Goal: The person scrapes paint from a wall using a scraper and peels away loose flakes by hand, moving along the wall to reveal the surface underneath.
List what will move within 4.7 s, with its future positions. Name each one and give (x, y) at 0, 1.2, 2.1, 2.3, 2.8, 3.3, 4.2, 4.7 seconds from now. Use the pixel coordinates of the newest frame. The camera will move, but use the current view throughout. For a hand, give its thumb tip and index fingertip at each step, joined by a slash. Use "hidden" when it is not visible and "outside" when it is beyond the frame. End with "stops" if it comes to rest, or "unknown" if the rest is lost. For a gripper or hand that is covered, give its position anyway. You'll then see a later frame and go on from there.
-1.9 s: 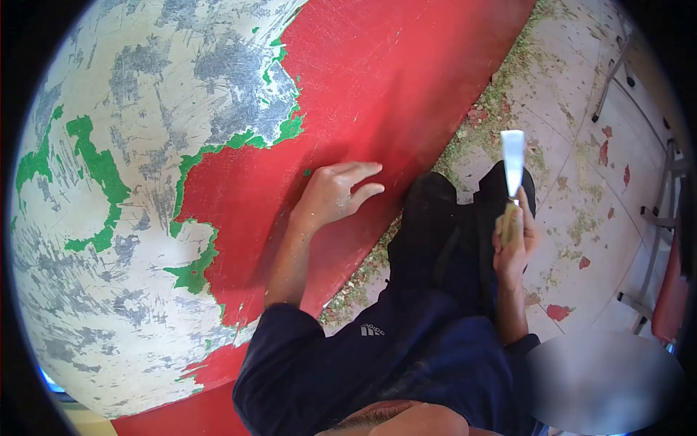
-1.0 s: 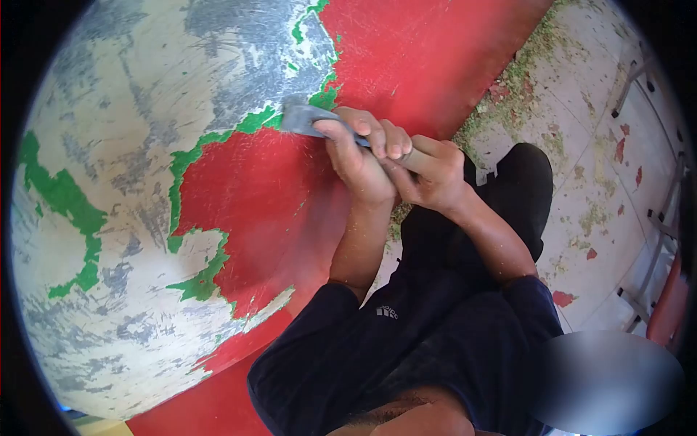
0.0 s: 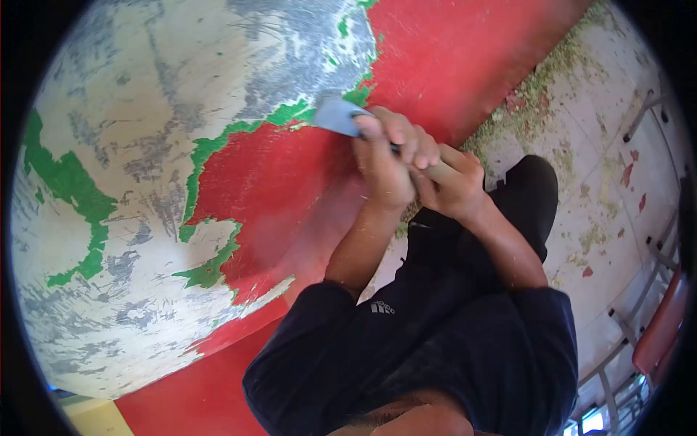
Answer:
metal paint scraper with wooden handle: (383, 141) (380, 141) (377, 139) (377, 139) (347, 138) (365, 134) (521, 174) (524, 138)
left hand: (345, 123)/(393, 135) (343, 116)/(388, 131) (332, 125)/(385, 138) (325, 125)/(382, 134) (283, 132)/(350, 137) (319, 125)/(378, 128) (335, 166)/(339, 135) (326, 160)/(324, 122)
right hand: (408, 166)/(415, 167) (400, 168)/(403, 167) (406, 167)/(411, 167) (402, 167)/(407, 166) (386, 167)/(392, 170) (395, 162)/(402, 165) (534, 208)/(510, 152) (549, 203)/(503, 130)

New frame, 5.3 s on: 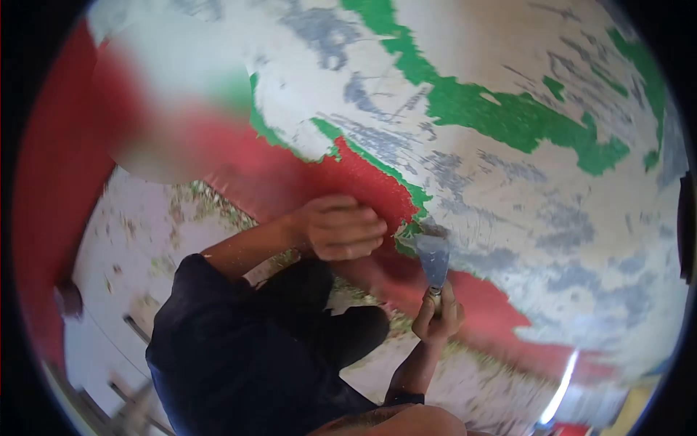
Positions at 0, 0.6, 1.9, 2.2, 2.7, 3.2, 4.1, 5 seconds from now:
metal paint scraper with wooden handle: (435, 283) (427, 314) (428, 299) (420, 298) (415, 293) (408, 294) (395, 285) (402, 270)
left hand: (364, 249)/(369, 231) (383, 253)/(382, 236) (404, 266)/(429, 288) (407, 273)/(432, 296) (406, 269)/(423, 293) (396, 265)/(411, 296) (389, 256)/(403, 285) (390, 245)/(404, 274)
right hand: (432, 296)/(445, 274) (428, 317)/(432, 308) (436, 316)/(435, 307) (426, 318)/(424, 309) (416, 316)/(419, 300) (399, 317)/(406, 298) (380, 305)/(394, 286) (384, 297)/(397, 278)

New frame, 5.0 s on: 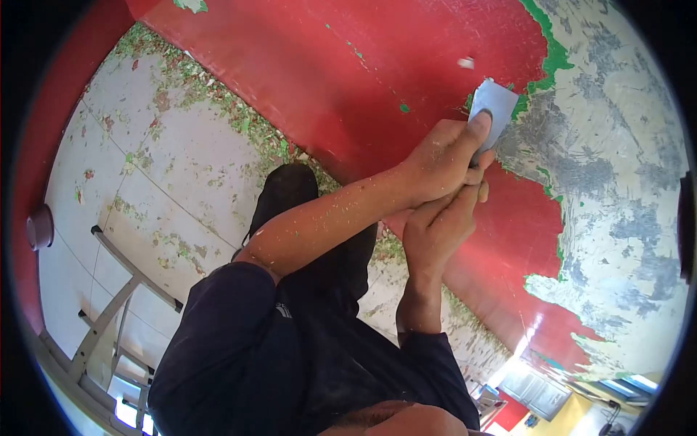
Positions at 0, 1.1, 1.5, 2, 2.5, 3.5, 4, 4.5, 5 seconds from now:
metal paint scraper with wooden handle: (476, 156) (468, 146) (465, 153) (465, 136) (457, 152) (475, 143) (492, 127) (504, 144) (500, 144)
left hand: (484, 112)/(481, 160) (482, 104)/(475, 154) (481, 114)/(473, 158) (480, 95)/(471, 145) (474, 114)/(460, 170) (475, 97)/(486, 155) (462, 76)/(497, 132) (477, 82)/(509, 144) (476, 83)/(498, 129)
right hand: (438, 190)/(455, 170) (429, 180)/(456, 153) (429, 177)/(467, 150) (425, 167)/(452, 144) (419, 181)/(433, 164) (450, 178)/(466, 173) (489, 173)/(501, 163) (504, 187)/(515, 183) (505, 169)/(516, 174)

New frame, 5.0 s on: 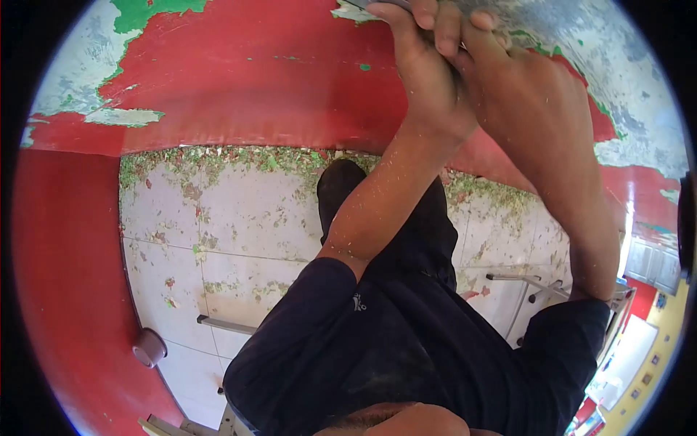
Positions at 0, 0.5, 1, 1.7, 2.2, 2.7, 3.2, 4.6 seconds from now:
metal paint scraper with wooden handle: (444, 39) (438, 33) (447, 38) (543, 99) (504, 100) (426, 64) (406, 62) (393, 31)
left hand: (374, 7)/(425, 28) (369, 3)/(416, 20) (394, 5)/(446, 35) outside (295, 58)/(288, 67) (367, 14)/(429, 17) (367, 17)/(417, 43) (331, 37)/(371, 21)
right hand: (472, 58)/(486, 55) (470, 41)/(483, 34) (490, 55)/(506, 45) (545, 118)/(546, 88) (509, 118)/(499, 89) (424, 91)/(426, 47) (396, 95)/(407, 37) (428, 46)/(429, 33)

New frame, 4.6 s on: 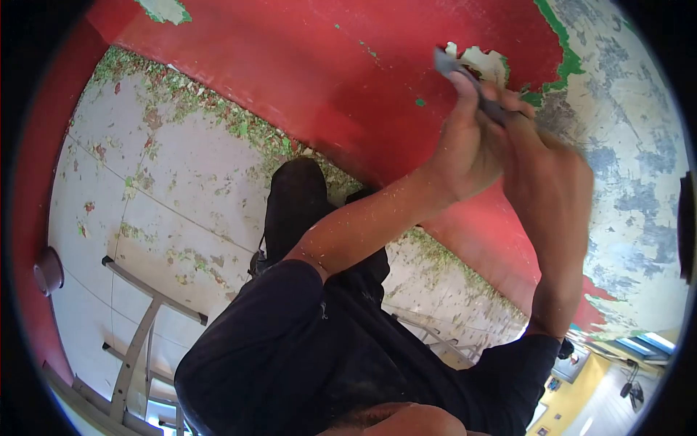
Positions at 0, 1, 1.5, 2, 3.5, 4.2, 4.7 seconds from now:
metal paint scraper with wooden handle: (497, 111) (506, 244) (481, 247) (508, 236) (460, 241) (480, 135) (466, 138)
left hand: (444, 74)/(488, 92) (466, 108)/(475, 102) (466, 98)/(468, 104) (465, 104)/(446, 98) (394, 149)/(387, 142) (497, 84)/(501, 125) (477, 90)/(482, 128)
right hand: (513, 140)/(517, 130) (503, 256)/(510, 245) (480, 257)/(484, 247) (508, 242)/(510, 233) (457, 246)/(455, 233) (460, 165)/(488, 130) (449, 157)/(463, 131)

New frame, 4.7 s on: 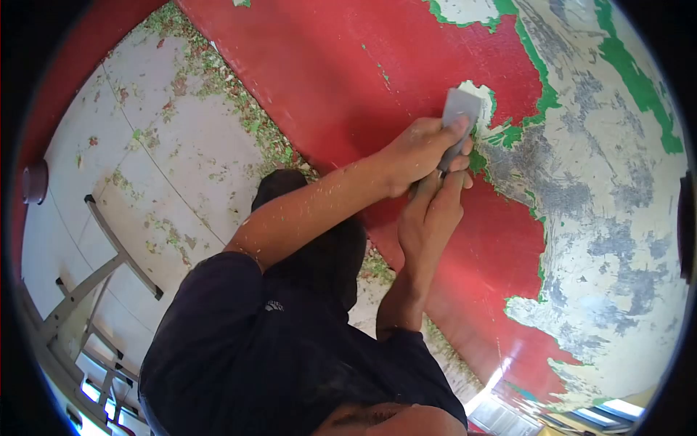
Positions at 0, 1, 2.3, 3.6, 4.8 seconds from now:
metal paint scraper with wooden handle: (448, 159) (447, 142) (457, 134) (450, 157) (460, 159)
left hand: (464, 116)/(464, 152) (466, 116)/(461, 141) (478, 109)/(469, 137) (475, 133)/(461, 158) (487, 139)/(472, 165)
right hand: (429, 174)/(447, 155) (429, 165)/(444, 146) (443, 157)/(458, 137) (432, 174)/(446, 157) (444, 173)/(459, 159)

